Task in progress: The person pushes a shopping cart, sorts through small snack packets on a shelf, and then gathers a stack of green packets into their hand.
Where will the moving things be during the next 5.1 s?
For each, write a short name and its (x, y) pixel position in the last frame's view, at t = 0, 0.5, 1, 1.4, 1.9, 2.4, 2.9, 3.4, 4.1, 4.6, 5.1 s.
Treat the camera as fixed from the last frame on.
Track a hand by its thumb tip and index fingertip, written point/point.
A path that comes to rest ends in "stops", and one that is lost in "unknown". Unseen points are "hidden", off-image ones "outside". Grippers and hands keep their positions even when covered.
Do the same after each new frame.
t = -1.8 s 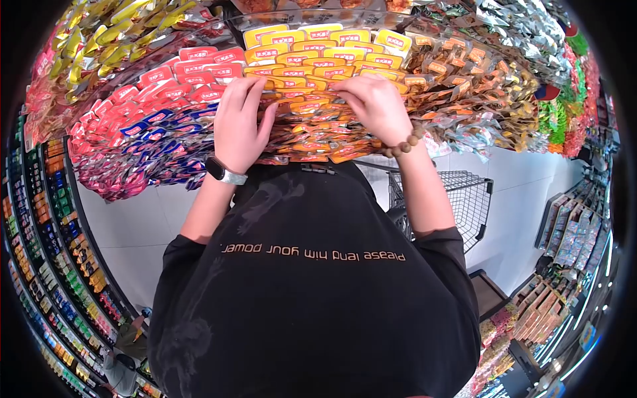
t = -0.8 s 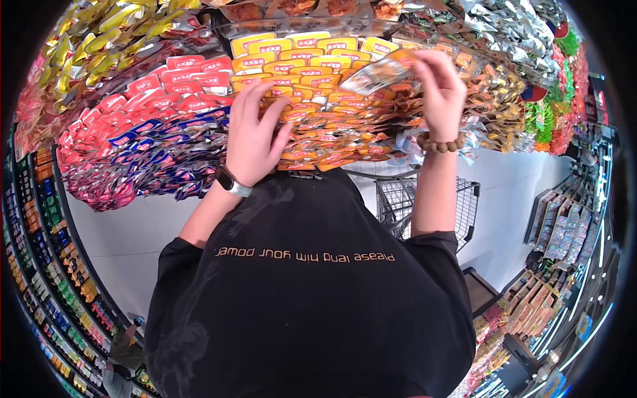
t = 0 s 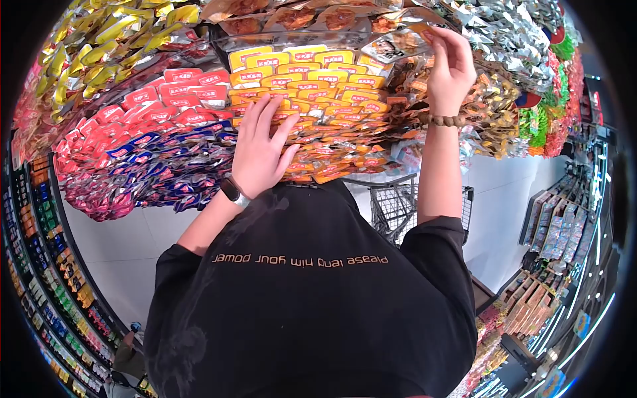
yellow snack packet: (397, 45) (368, 52) (372, 53) (385, 67) stops
yellow snack packet: hidden hidden hidden hidden hidden hidden hidden (308, 149) (320, 142) (326, 111) (309, 112)
left hand: (292, 146)/(296, 114) (293, 146)/(296, 114) (293, 145)/(298, 113) (283, 139)/(285, 110) (309, 130)/(316, 99) (291, 134)/(297, 108) (276, 149)/(279, 136) (274, 163)/(269, 158) (294, 168)/(290, 133) (293, 153)/(295, 121) (289, 151)/(294, 119)
right hand: (432, 38)/(432, 29) (363, 55)/(357, 45) (369, 52)/(364, 41) (373, 101)/(370, 92) (375, 108)/(371, 101) (372, 105)/(370, 105) (354, 143)/(354, 137) (330, 156)/(329, 151) (344, 146)/(342, 137) (347, 108)/(343, 101) (330, 115)/(326, 111)

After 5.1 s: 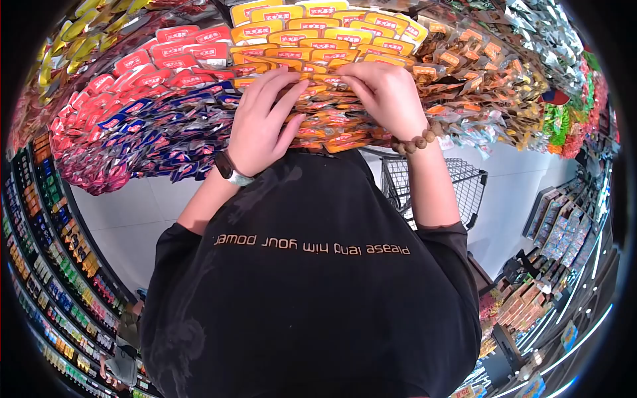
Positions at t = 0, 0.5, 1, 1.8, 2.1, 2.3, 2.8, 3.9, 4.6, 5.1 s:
left hand: (298, 117)/(305, 80) (272, 107)/(275, 79) (261, 138)/(263, 125) (265, 132)/(275, 127) (285, 155)/(289, 132) (293, 161)/(294, 126) (326, 156)/(346, 120) (352, 129)/(342, 124) (331, 119)/(333, 112) (331, 120)/(336, 112)
right hand: (348, 79)/(343, 74) (349, 82)/(346, 79) (372, 132)/(373, 126) (337, 154)/(337, 149) (337, 153)/(338, 148) (346, 156)/(351, 147) (374, 140)/(376, 135) (369, 147)/(373, 143) (372, 127)/(373, 124) (392, 124)/(392, 118)

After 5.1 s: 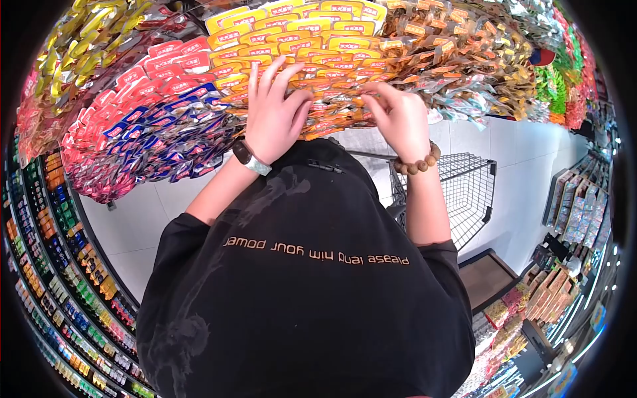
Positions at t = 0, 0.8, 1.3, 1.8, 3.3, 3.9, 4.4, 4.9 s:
left hand: (305, 104)/(310, 96) (304, 103)/(308, 90) (281, 110)/(272, 77) (282, 111)/(277, 80) (311, 111)/(308, 81) (270, 100)/(255, 68) (269, 91)/(254, 53) (270, 91)/(260, 56)
right hand: (365, 97)/(366, 93) (368, 95)/(368, 97) (333, 91)/(329, 79) (326, 95)/(323, 87) (341, 68)/(341, 67) (292, 61)/(283, 50) (290, 61)/(284, 60) (313, 52)/(307, 47)

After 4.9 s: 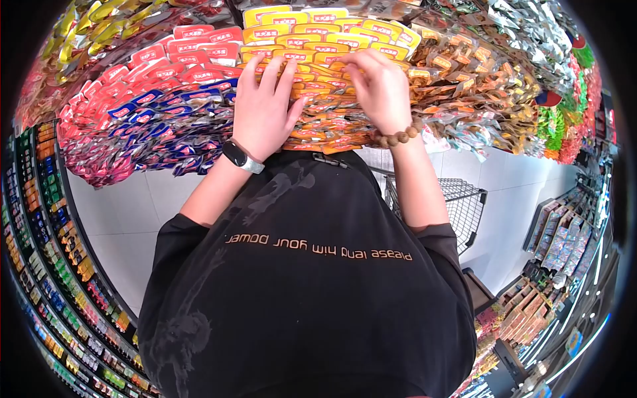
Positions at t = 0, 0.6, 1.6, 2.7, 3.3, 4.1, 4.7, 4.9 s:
left hand: (298, 98)/(296, 62) (326, 110)/(328, 77) (345, 109)/(347, 69) (345, 111)/(346, 68) (346, 110)/(345, 63) (344, 114)/(343, 77) (345, 111)/(347, 75) (341, 109)/(346, 83)
right hand: (349, 69)/(344, 62) (383, 79)/(379, 74) (379, 82)/(374, 76) (385, 63)/(381, 57) (392, 54)/(394, 49) (411, 39)/(412, 36) (393, 45)/(398, 41) (391, 47)/(397, 43)

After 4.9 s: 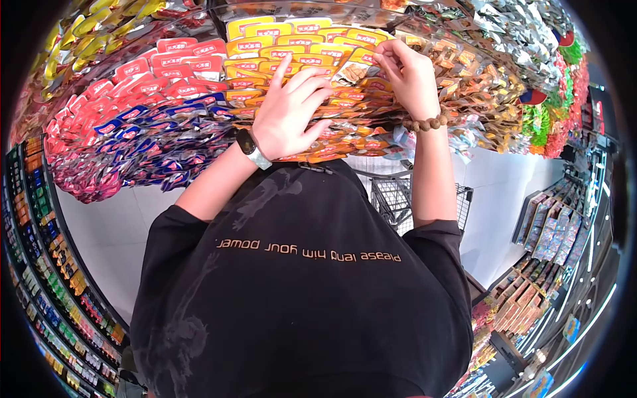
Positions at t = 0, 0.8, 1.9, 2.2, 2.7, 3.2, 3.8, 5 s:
left hand: (325, 120)/(330, 94) (325, 113)/(324, 95) (351, 120)/(353, 75) (365, 114)/(365, 65) (366, 113)/(361, 63) (360, 113)/(359, 71) (307, 75)/(297, 36) (352, 84)/(357, 45)
right hand: (375, 56)/(381, 52) (361, 70)/(364, 66) (386, 74)/(386, 70) (381, 75)/(381, 73) (389, 56)/(388, 50) (385, 63)/(384, 56) (368, 48)/(365, 42) (375, 32)/(371, 23)

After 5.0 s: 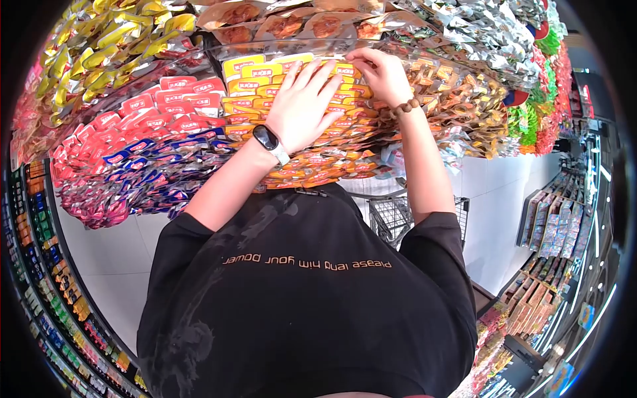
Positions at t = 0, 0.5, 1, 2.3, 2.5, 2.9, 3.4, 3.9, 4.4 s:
metal shopping cart: (403, 221) (403, 221) (403, 221) (433, 243) (436, 243) (443, 242) (471, 243) (485, 241) (488, 234)
left hand: (337, 112)/(338, 76) (345, 117)/(345, 81) (348, 115)/(351, 80) (354, 100)/(366, 71) (392, 131)/(404, 120) (419, 226)/(422, 229) (451, 240)/(449, 236) (460, 225)/(458, 220) (471, 226)/(468, 222)
right hand: (355, 61)/(351, 53) (369, 61)/(365, 55) (397, 83)/(391, 69) (388, 265)/(397, 255) (393, 263)/(401, 252) (403, 250)/(411, 239) (428, 235)/(432, 232) (464, 234)/(470, 228) (453, 259)/(465, 253)

